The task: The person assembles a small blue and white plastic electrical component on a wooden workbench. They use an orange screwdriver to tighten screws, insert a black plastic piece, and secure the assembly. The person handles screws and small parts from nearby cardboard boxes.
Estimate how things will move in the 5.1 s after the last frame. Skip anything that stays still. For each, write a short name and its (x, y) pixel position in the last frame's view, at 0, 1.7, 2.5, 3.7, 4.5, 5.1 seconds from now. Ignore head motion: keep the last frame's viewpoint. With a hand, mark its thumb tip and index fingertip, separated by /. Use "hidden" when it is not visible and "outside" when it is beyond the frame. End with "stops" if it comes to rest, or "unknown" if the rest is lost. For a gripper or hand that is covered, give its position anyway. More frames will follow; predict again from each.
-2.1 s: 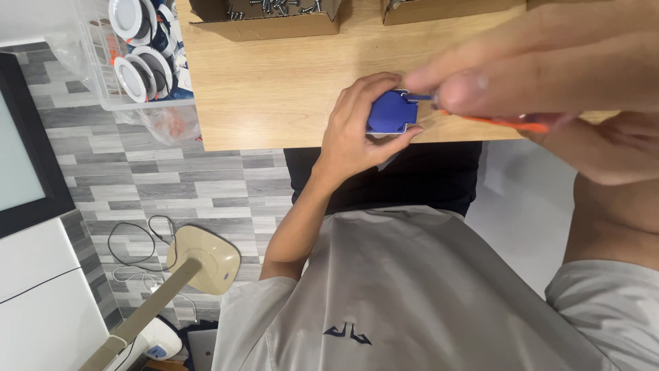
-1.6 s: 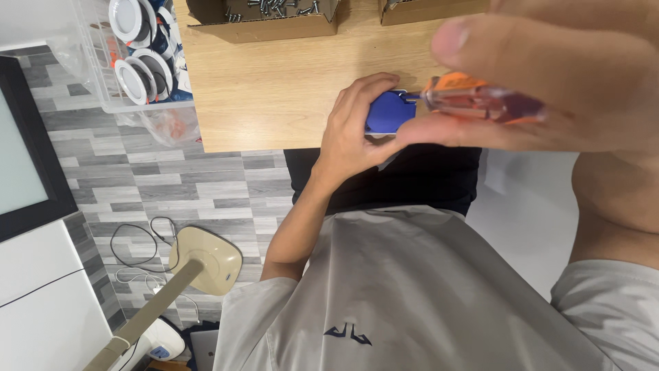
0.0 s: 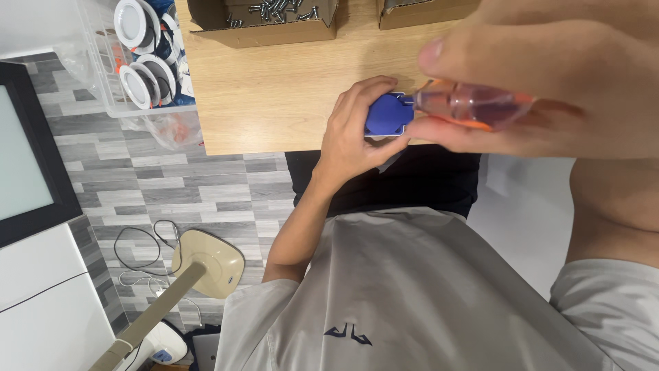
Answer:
orange screwdriver: (458, 104) (448, 92) outside (504, 57) (478, 109) (473, 112)
small metal screw: hidden hidden hidden (311, 63) (322, 122) (324, 122)
left hand: (415, 136)/(393, 93) (417, 132)/(384, 99) (426, 131)/(390, 95) (329, 120)/(297, 82) (323, 132)/(321, 125) (326, 132)/(323, 121)
right hand: (428, 146)/(427, 72) (387, 95)/(486, 87) outside (556, 69)/(639, 39) (524, 122)/(585, 97) (512, 124)/(572, 107)

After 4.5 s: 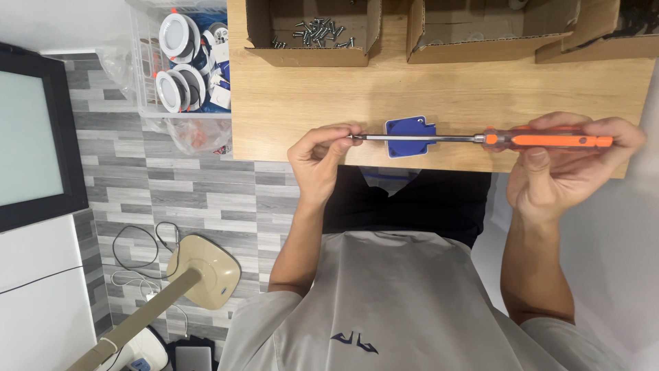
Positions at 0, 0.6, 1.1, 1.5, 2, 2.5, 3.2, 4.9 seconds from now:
orange screwdriver: (494, 139) (490, 141) (515, 144) (556, 152) (527, 138) (511, 164) (500, 172) (496, 174)
small metal screw: (351, 136) (352, 136) (366, 141) (426, 155) (424, 148) (420, 151) stops
left hand: (350, 146)/(349, 139) (351, 147)/(350, 136) (365, 153)/(365, 140) (405, 166)/(397, 135) (412, 161)/(404, 125) stops
right hand: (537, 153)/(593, 137) (526, 155)/(581, 144) (564, 160)/(600, 138) (617, 148)/(613, 107) (519, 150)/(536, 115) (472, 198)/(546, 132) (466, 184)/(559, 169) (464, 195)/(507, 155)

